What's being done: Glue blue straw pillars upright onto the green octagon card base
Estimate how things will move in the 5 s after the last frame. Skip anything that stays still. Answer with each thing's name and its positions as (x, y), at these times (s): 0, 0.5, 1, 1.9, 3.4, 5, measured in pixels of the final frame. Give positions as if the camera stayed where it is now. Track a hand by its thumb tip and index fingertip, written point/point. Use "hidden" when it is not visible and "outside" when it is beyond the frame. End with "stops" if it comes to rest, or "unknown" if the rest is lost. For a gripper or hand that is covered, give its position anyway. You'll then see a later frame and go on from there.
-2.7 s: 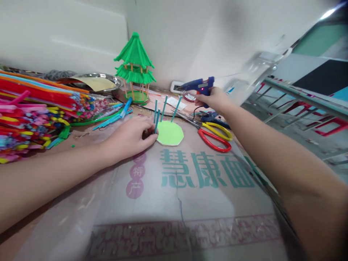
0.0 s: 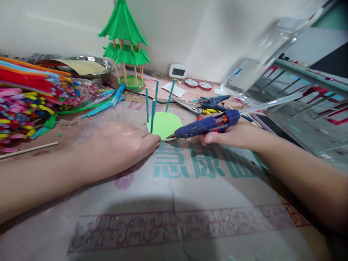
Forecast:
blue hot glue gun: hidden (208, 126) (208, 126) (207, 126) (249, 71) (186, 81)

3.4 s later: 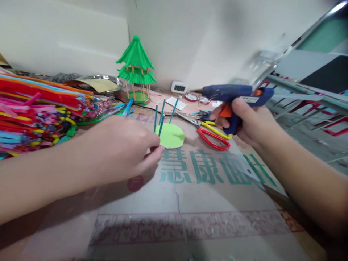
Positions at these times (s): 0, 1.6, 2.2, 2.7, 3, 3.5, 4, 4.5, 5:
blue hot glue gun: (235, 98) (187, 98) stops
short blue straw: hidden (182, 119) (185, 142) (187, 139) (178, 147) (177, 147) (191, 131) (179, 131) (180, 133)
left hand: (157, 142)/(140, 151) (148, 134)/(143, 145) (186, 161)/(178, 164) (184, 160)/(176, 166) (180, 159)/(174, 169) (179, 161)/(173, 169) (167, 141)/(147, 159) (162, 144)/(160, 138) (160, 143)/(160, 140)
right hand: (232, 93)/(219, 108) (202, 116)/(194, 115) (181, 130)/(180, 144) (183, 130)/(182, 143) (173, 155)/(177, 155) (173, 154)/(174, 154) (187, 133)/(182, 136) (176, 132)/(178, 138) (176, 134)/(179, 139)

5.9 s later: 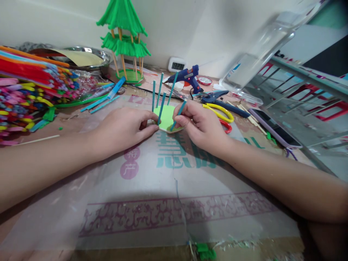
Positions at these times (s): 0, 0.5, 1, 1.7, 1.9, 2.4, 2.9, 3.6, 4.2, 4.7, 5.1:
right hand: (174, 117)/(178, 123) (174, 117)/(179, 125) (175, 114)/(178, 117) (172, 115)/(176, 124) (171, 114)/(176, 125) (171, 116)/(173, 121) (172, 116)/(178, 122) (174, 115)/(178, 121) (171, 117)/(174, 115) (174, 116)/(179, 122) (172, 117)/(180, 124)

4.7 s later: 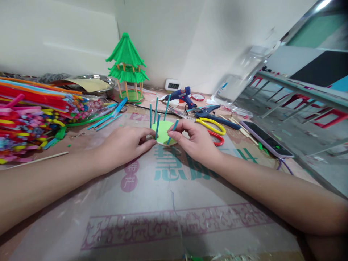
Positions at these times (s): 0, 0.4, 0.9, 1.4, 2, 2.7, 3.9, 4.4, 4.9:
short blue straw: (172, 133) (171, 134) (172, 133) (173, 133) (167, 131) (152, 127) (171, 134) stops
left hand: (154, 142)/(153, 141) (154, 142)/(153, 142) (153, 141)/(153, 142) (154, 141)/(154, 141) (151, 136)/(150, 138) (145, 129)/(146, 129) (151, 141)/(149, 144) stops
right hand: (168, 132)/(173, 137) (167, 133)/(174, 139) (171, 130)/(172, 127) (183, 121)/(189, 121) (178, 125)/(174, 114) (178, 128)/(176, 120) (182, 123)/(175, 124) (167, 130)/(172, 139) (166, 134)/(170, 141)

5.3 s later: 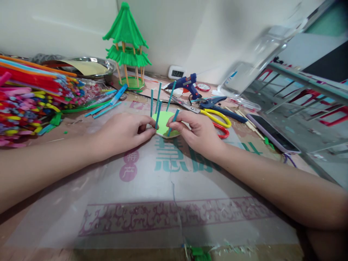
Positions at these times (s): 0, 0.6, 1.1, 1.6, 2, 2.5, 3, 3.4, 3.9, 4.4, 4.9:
right hand: (168, 122)/(172, 131) (167, 124)/(168, 124) (167, 126)/(175, 129) (166, 126)/(175, 130) (165, 128)/(173, 128) (167, 127)/(174, 130) (172, 127)/(174, 93) (172, 130)/(171, 101) (181, 120)/(178, 90) (184, 110)/(180, 105) (170, 118)/(163, 112)

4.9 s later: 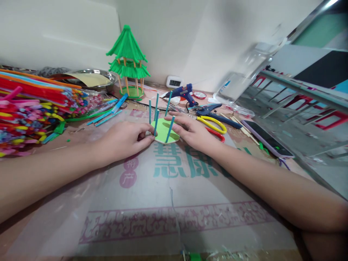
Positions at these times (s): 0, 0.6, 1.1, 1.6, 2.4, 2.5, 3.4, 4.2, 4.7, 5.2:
right hand: (168, 126)/(162, 120) (178, 118)/(178, 121) (186, 120)/(182, 98) (181, 125)/(169, 108) (171, 128)/(172, 128) (170, 129)/(171, 130) (166, 135)/(172, 137) (164, 138)/(170, 135) (166, 136)/(170, 139) (165, 136)/(171, 139)

